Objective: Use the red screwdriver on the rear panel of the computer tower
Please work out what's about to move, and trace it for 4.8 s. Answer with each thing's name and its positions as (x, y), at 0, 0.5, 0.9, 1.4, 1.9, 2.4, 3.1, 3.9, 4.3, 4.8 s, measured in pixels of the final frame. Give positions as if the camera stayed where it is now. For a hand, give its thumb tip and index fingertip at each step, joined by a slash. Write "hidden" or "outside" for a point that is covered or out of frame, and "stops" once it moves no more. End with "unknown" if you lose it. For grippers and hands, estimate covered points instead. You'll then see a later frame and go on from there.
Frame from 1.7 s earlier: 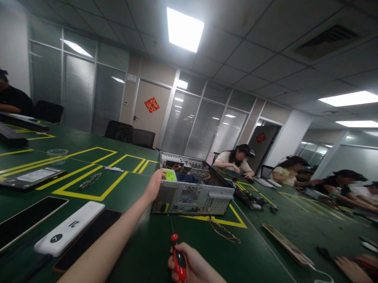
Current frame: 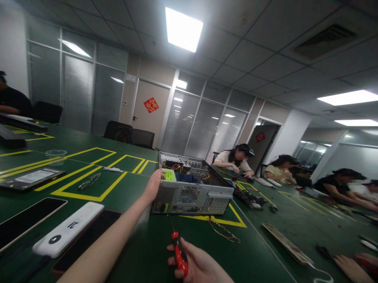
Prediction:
red and black screwdriver: (178, 248) (180, 245) (170, 249) (176, 249) (174, 247) (173, 245) (172, 230) (173, 225) stops
right hand: (178, 241)/(170, 249) (176, 242)/(172, 253) (174, 261)/(166, 251) (175, 246)/(170, 252) (175, 255)/(168, 254) (173, 266)/(167, 251) (172, 243)/(166, 233) (172, 218)/(167, 224) (174, 217)/(166, 222) (175, 216)/(165, 223)

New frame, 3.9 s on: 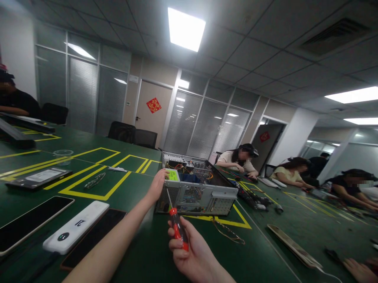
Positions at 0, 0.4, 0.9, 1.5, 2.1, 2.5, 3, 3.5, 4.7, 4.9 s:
red and black screwdriver: (177, 225) (177, 224) (177, 226) (176, 225) (177, 226) (177, 226) (178, 225) (178, 226) (186, 249) (186, 249)
right hand: (175, 218)/(171, 224) (178, 217)/(170, 222) (179, 216)/(169, 224) (178, 216)/(168, 223) (180, 217)/(172, 224) (179, 219)/(171, 225) (179, 218)/(171, 224) (178, 217)/(173, 224) (184, 239)/(177, 245) (184, 238)/(178, 243)

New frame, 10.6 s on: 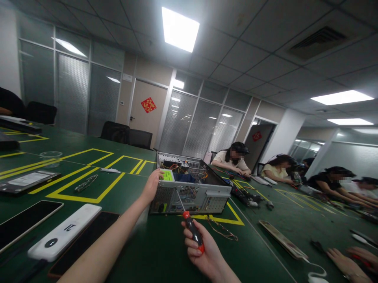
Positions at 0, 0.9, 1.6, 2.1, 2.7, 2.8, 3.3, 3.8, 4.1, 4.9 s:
red and black screwdriver: (191, 226) (185, 224) (179, 228) (191, 224) (182, 226) (186, 225) (186, 226) (191, 225) (187, 226) (167, 250)
right hand: (190, 217)/(185, 224) (195, 233)/(183, 221) (187, 245)/(177, 227) (196, 227)/(186, 232) (190, 237)/(178, 228) (195, 233)/(182, 232) (195, 230)/(182, 227) (197, 230)/(186, 231) (196, 229)/(181, 226) (176, 261)/(164, 251)

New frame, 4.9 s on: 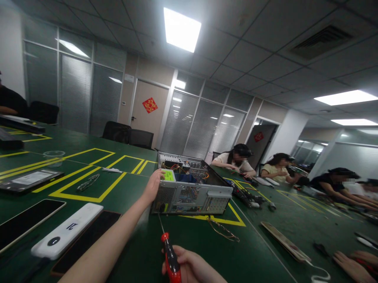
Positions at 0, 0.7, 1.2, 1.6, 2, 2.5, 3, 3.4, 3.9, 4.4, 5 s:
red and black screwdriver: (168, 251) (164, 248) (163, 249) (162, 249) (163, 249) (163, 249) (163, 248) (163, 247) (163, 248) (160, 248) (153, 251)
right hand: (177, 261)/(165, 252) (173, 255)/(161, 249) (167, 259)/(160, 249) (166, 260)/(158, 247) (167, 258)/(159, 247) (169, 258)/(160, 248) (169, 258)/(160, 247) (169, 257)/(160, 246) (169, 258)/(160, 247) (164, 258)/(157, 254) (156, 272)/(148, 255)

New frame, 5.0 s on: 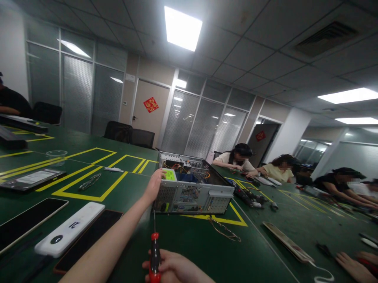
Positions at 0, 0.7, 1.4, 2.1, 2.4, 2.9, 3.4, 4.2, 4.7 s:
red and black screwdriver: (155, 250) (156, 250) (161, 248) (164, 248) (153, 250) (165, 247) (155, 248) (167, 248) (166, 250)
right hand: (158, 271)/(149, 254) (161, 254)/(149, 256) (165, 249)/(153, 249) (162, 247)/(157, 252) (159, 267)/(149, 251) (163, 256)/(159, 252) (160, 264)/(151, 253) (164, 239)/(162, 248) (162, 238)/(159, 256)

